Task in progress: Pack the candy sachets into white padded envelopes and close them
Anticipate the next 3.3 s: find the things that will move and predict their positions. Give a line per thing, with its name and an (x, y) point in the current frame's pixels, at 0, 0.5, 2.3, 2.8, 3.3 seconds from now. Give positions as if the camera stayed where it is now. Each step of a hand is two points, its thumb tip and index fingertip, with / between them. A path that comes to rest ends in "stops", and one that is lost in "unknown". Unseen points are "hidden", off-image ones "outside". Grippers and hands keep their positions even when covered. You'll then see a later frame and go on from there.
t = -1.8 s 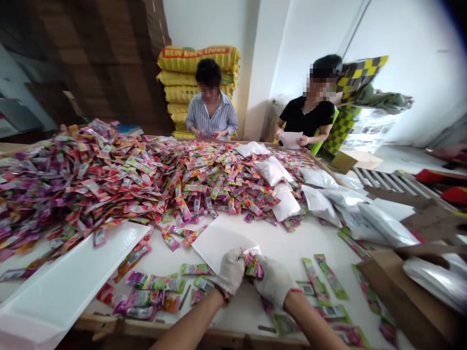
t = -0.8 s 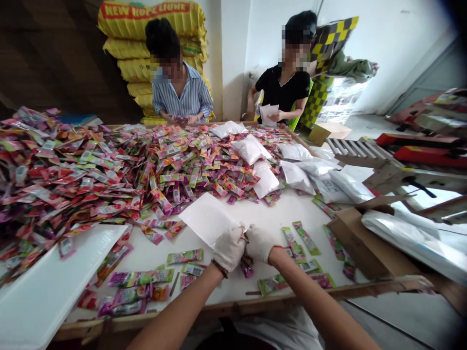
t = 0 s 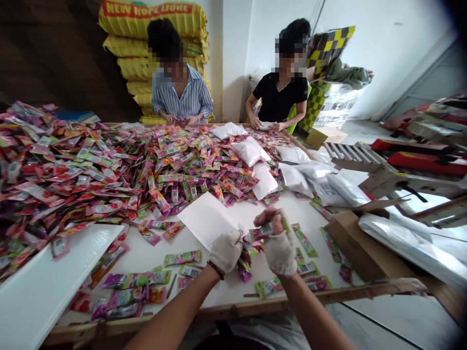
white padded envelope: (209, 223) (207, 225) (238, 192) (235, 232) (226, 234)
bunch of candy sachets: (255, 238) (249, 250) (245, 193) hidden hidden
left hand: (240, 238)/(241, 241) (239, 236)/(239, 243) (226, 178)/(222, 182) (225, 213)/(225, 204) (240, 234)/(241, 221)
right hand: (272, 218)/(261, 217) (261, 250)/(262, 254) (253, 204)/(261, 213) (251, 244)/(248, 237) (242, 256)/(239, 253)

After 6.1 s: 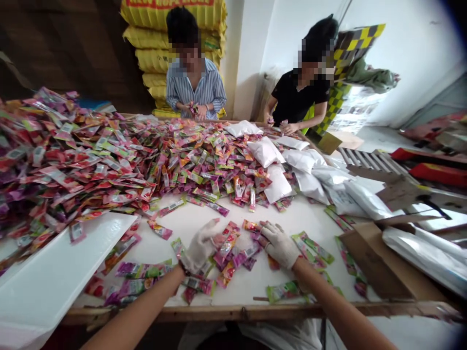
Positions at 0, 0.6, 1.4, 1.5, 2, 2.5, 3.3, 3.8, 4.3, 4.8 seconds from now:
bunch of candy sachets: (237, 245) (237, 246) (268, 234) (267, 235) (268, 241) (279, 222) (260, 222) (286, 242) (299, 240) (245, 257)
handful of candy sachets: hidden hidden (230, 221) (235, 229) (245, 233) (264, 251) (268, 261) (271, 268) (225, 239) (204, 227)
right hand: (261, 236)/(256, 226) (249, 254)/(246, 252) (270, 229)/(272, 223) (267, 238)/(273, 231) (284, 247)/(274, 237) (278, 229)/(275, 224) (259, 220)/(264, 220) (286, 252)/(292, 247) (297, 249)/(297, 243) (249, 267)/(245, 262)

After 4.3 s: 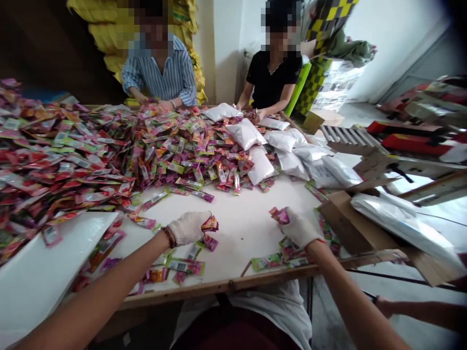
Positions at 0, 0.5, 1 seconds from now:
bunch of candy sachets: (279, 216) (229, 238) (182, 268)
handful of candy sachets: (209, 225) (186, 216) (166, 236)
left hand: (204, 234)/(208, 226) (183, 225)/(183, 220) (161, 243)/(161, 238)
right hand: (278, 224)/(278, 219) (233, 246)/(229, 242) (188, 273)/(187, 266)

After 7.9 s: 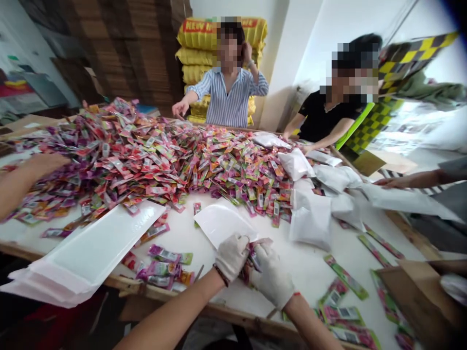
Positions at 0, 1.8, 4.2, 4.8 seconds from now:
bunch of candy sachets: (252, 261) (270, 177) hidden hidden
white padded envelope: (223, 226) (239, 196) (226, 231) (228, 224)
left hand: (248, 243)/(248, 243) (246, 171)/(244, 178) (239, 228)/(244, 217) (244, 251)/(240, 245)
right hand: (250, 260)/(249, 245) (277, 172)/(284, 161) (247, 250)/(241, 252) (246, 263)/(242, 257)

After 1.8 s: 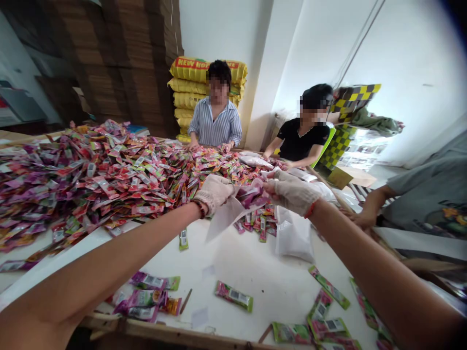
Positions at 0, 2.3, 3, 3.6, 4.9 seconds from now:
white padded envelope: (228, 212) (215, 249) (218, 241) (220, 255) (218, 248)
left hand: (233, 189)/(231, 195) (228, 244)/(233, 233) (234, 269)/(230, 263) (225, 237)/(231, 228) (216, 297)/(220, 279)
right hand: (260, 189)/(265, 179) (237, 268)/(232, 270) (237, 282)/(232, 275) unknown

